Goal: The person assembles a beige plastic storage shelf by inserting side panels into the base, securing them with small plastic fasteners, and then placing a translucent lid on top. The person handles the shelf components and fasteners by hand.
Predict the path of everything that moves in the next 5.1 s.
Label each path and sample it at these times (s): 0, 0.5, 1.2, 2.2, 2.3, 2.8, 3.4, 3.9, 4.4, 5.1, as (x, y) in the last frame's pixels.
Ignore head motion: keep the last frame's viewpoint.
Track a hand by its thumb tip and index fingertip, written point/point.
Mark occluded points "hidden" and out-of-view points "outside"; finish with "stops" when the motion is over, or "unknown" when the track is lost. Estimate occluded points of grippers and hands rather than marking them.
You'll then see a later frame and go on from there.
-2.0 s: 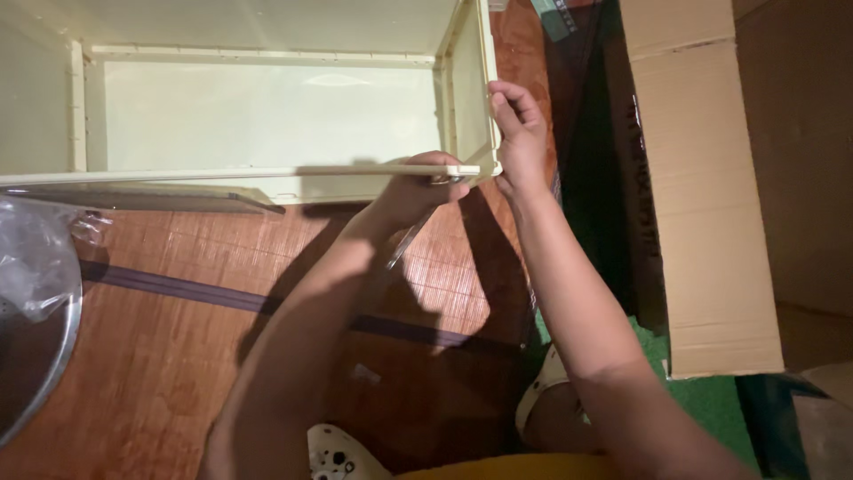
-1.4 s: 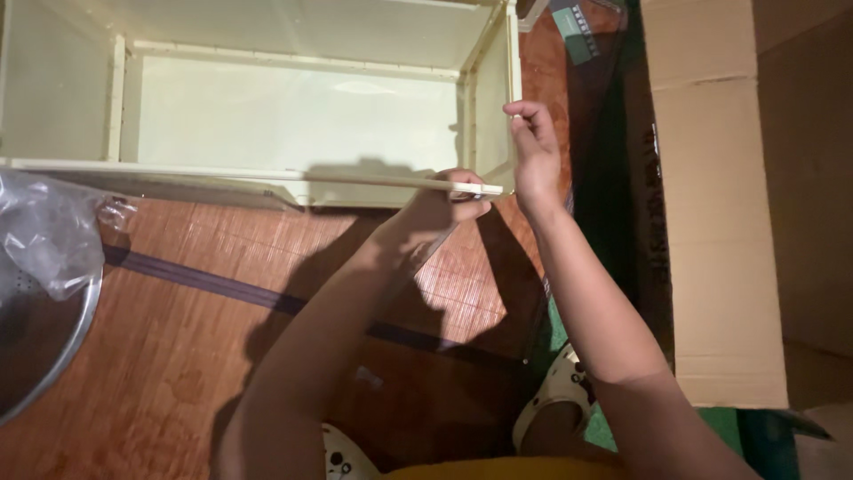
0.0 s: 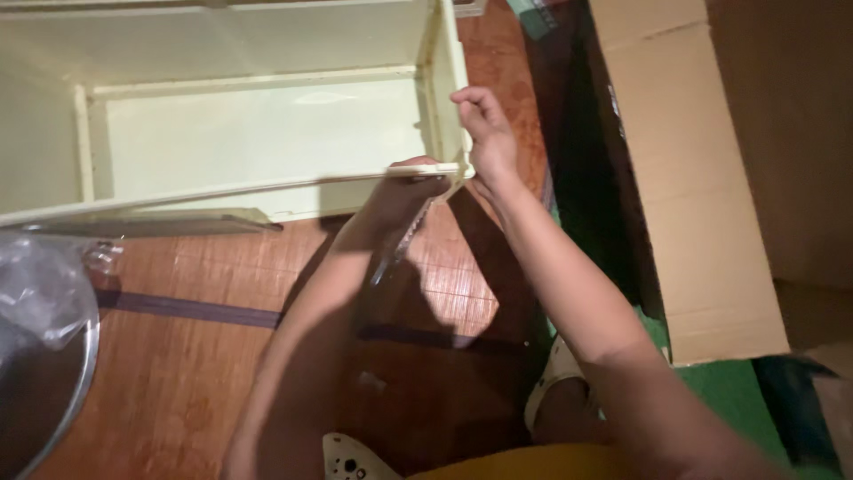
beige plastic shelf unit: (240, 113) (250, 119) (212, 128) (206, 128) (217, 124) (262, 115) (247, 119) (210, 120) (202, 123) (220, 116)
translucent ribbed door panel: (400, 251) (399, 250) (390, 258) (388, 253) (386, 252) (378, 248) (369, 254) (376, 254) (381, 255) (370, 257)
left hand: (447, 183)/(447, 179) (448, 190)/(448, 188) (444, 196)/(442, 180) (448, 175)/(434, 163) (442, 176)/(431, 165) (426, 178)/(428, 179) (429, 184)/(435, 179) (436, 192)/(439, 182) (438, 198)/(439, 189) (431, 193)/(439, 167)
right hand: (464, 105)/(456, 101) (459, 106)/(453, 101) (467, 106)/(461, 99) (465, 105)/(459, 101) (461, 106)/(456, 98) (442, 95)/(433, 89) (441, 95)/(435, 89) (470, 131)/(444, 130) (455, 139)/(442, 154) (435, 196)/(444, 183)

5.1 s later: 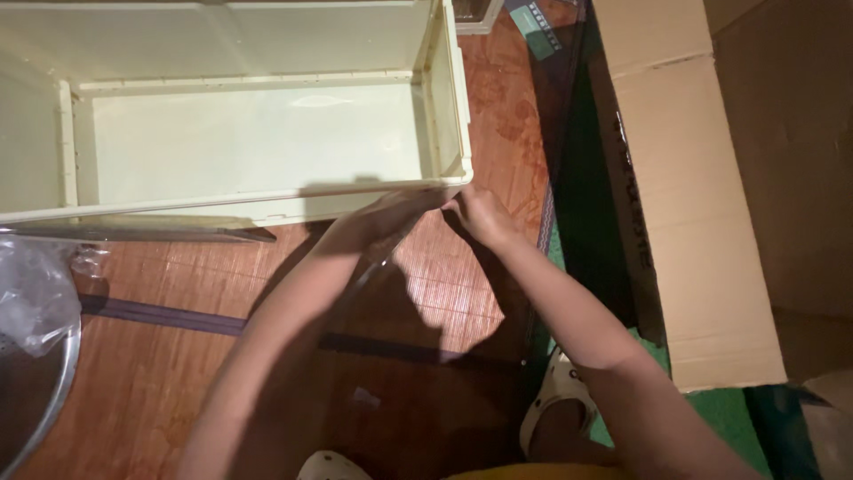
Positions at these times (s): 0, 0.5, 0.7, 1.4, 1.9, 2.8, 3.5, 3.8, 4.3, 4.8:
translucent ribbed door panel: (140, 231) (140, 231) (140, 231) (142, 199) (168, 209) stops
translucent ribbed door panel: (380, 260) (408, 264) (399, 256) (280, 196) (313, 206) stops
small clear fastener bag: hidden hidden hidden hidden hidden (689, 201) (662, 195) (723, 108) (524, 36) (328, 158)
left hand: (445, 199)/(452, 175) (447, 197)/(432, 183) (328, 217)/(310, 198) (210, 185)/(198, 163) (246, 182)/(210, 137) (606, 182)/(639, 161) (609, 173)/(635, 156) (621, 167)/(682, 137) (493, 36)/(484, 18) (341, 133)/(339, 138)
right hand: (446, 203)/(455, 191) (455, 210)/(461, 168) (438, 206)/(440, 157) (330, 166)/(318, 147) (460, 111)/(436, 59) (737, 141)/(747, 128) (637, 203)/(629, 196) (694, 129)/(699, 108) (501, 58)/(497, 17) (348, 145)/(364, 142)

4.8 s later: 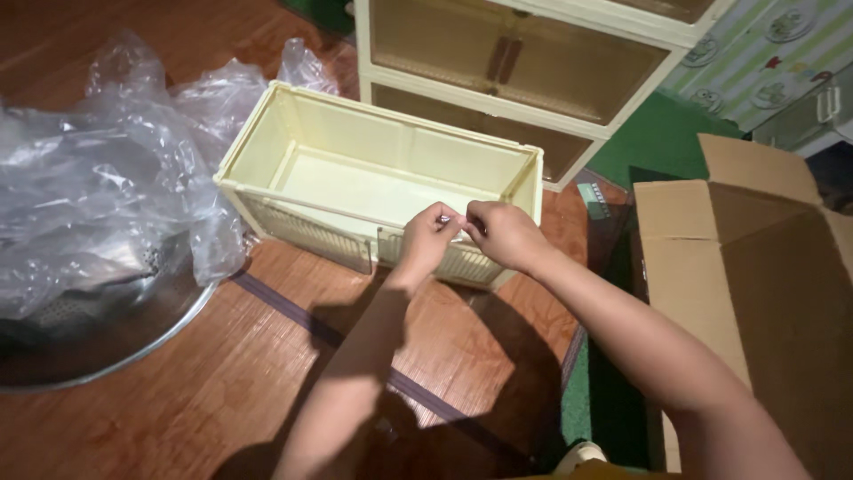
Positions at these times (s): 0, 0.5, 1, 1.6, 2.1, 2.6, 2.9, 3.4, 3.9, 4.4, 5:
small clear fastener bag: (457, 223) (453, 251) (455, 244) (464, 243) (568, 247) (715, 253) (835, 257) (729, 245) (524, 204) (293, 215) (187, 336)
small white plastic fasteners: hidden hidden hidden hidden hidden hidden hidden hidden hidden (373, 238) (381, 259)
left hand: (462, 218)/(458, 221) (461, 230)/(465, 238) (459, 218)/(462, 228) (465, 222)/(469, 237) (513, 200)/(532, 197) (694, 217)/(721, 232) (779, 247)/(815, 244) (690, 248)/(702, 221) (513, 181)/(525, 159) (267, 191)/(264, 169) (371, 222)/(387, 231)
right hand: (466, 226)/(476, 228) (463, 247)/(468, 244) (465, 235)/(472, 238) (472, 246)/(471, 242) (530, 208)/(539, 207) (706, 268)/(712, 262) (813, 242)/(807, 246) (723, 208)/(716, 187) (534, 166)/(494, 183) (378, 230)/(357, 210) (382, 256)/(368, 208)

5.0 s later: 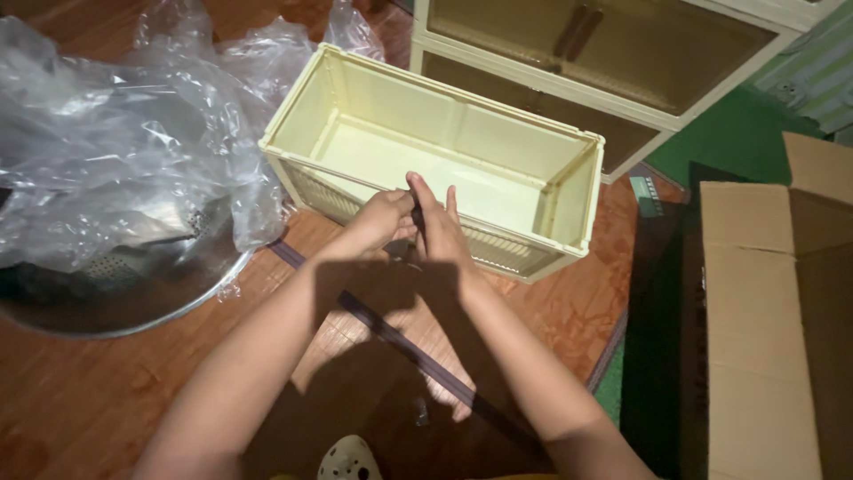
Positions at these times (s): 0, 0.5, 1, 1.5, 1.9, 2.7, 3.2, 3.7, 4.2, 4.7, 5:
translucent ribbed door panel: (331, 200) (331, 200) (331, 200) (331, 200) (331, 200) (333, 204) (318, 208) (302, 219) stops
translucent ribbed door panel: (486, 249) (486, 249) (486, 249) (486, 249) (486, 249) (477, 238) (486, 240) (479, 256) (483, 296) (481, 306) (481, 306)
small white plastic fasteners: (421, 229) (424, 245) (440, 245) (437, 246) (429, 238) hidden hidden hidden hidden hidden hidden
left hand: (413, 190)/(427, 201) (435, 227)/(441, 230) (440, 234)/(449, 240) (438, 240)/(442, 239) (433, 222)/(440, 229) (407, 190)/(408, 197) (394, 217)/(379, 221) (390, 218)/(384, 230) (394, 217)/(385, 233) (406, 223)/(404, 233) (393, 217)/(394, 228)
right hand: (424, 226)/(417, 176) (434, 240)/(431, 200) (442, 239)/(442, 233) (443, 245)/(443, 239) (440, 237)/(444, 228) (449, 232)/(444, 196) (448, 230)/(433, 193) (410, 241)/(421, 232) (397, 318)/(383, 310) (412, 232)/(419, 220) (440, 228)/(444, 192)

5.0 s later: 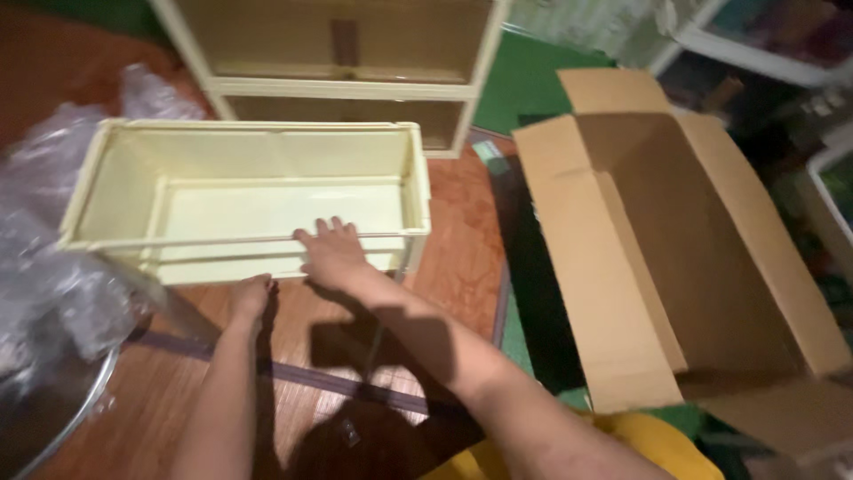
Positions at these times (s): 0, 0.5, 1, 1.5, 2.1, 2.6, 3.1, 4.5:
beige plastic shelf unit: (260, 197) (261, 199) (255, 197) (268, 213) stops
small white plastic fasteners: hidden hidden (297, 270) (287, 263) (282, 255) (285, 255) (286, 265) (270, 257)
left hand: (268, 272)/(274, 283) (275, 268)/(282, 272) (293, 263)/(293, 258) (289, 252)/(285, 252) (284, 251)/(280, 255) (285, 249)/(283, 248) (276, 262)/(279, 255) (272, 253)/(269, 252)
right hand: (302, 270)/(295, 234) (302, 274)/(295, 239) (308, 251)/(288, 229) (287, 253)/(280, 241) (285, 256)/(278, 257) (284, 255)/(281, 258) (278, 251)/(267, 248) (276, 256)/(269, 256)

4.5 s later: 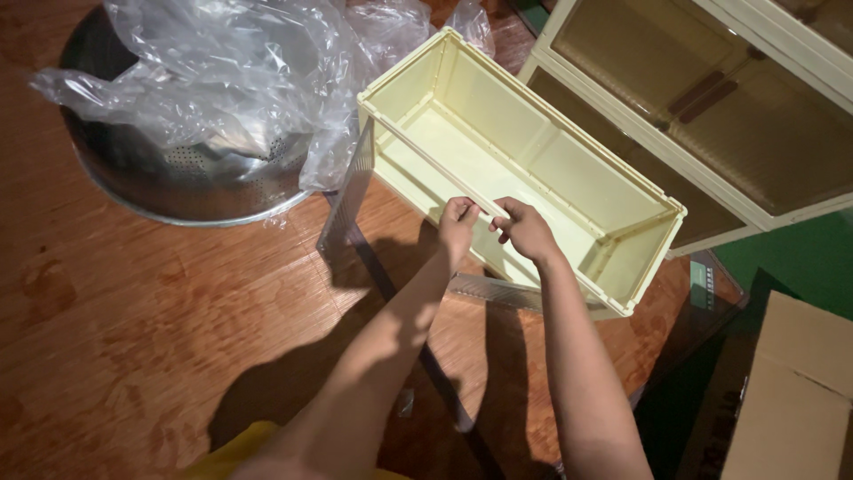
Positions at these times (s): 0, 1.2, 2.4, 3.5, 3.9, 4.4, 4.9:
small white plastic fasteners: (471, 208) (476, 209) (472, 209) (446, 231) (458, 233) (460, 239) (459, 229)
left hand: (476, 207)/(473, 204) (478, 206)/(482, 210) (475, 207)/(480, 208) (446, 226)/(458, 224) (455, 231)/(459, 238) (443, 240)/(443, 238) (455, 228)/(456, 222)
right hand: (494, 216)/(487, 211) (499, 213)/(493, 201) (493, 215)/(482, 205) (467, 294)/(467, 275) (455, 233)/(460, 231) (463, 242)/(462, 239) (466, 234)/(464, 231)

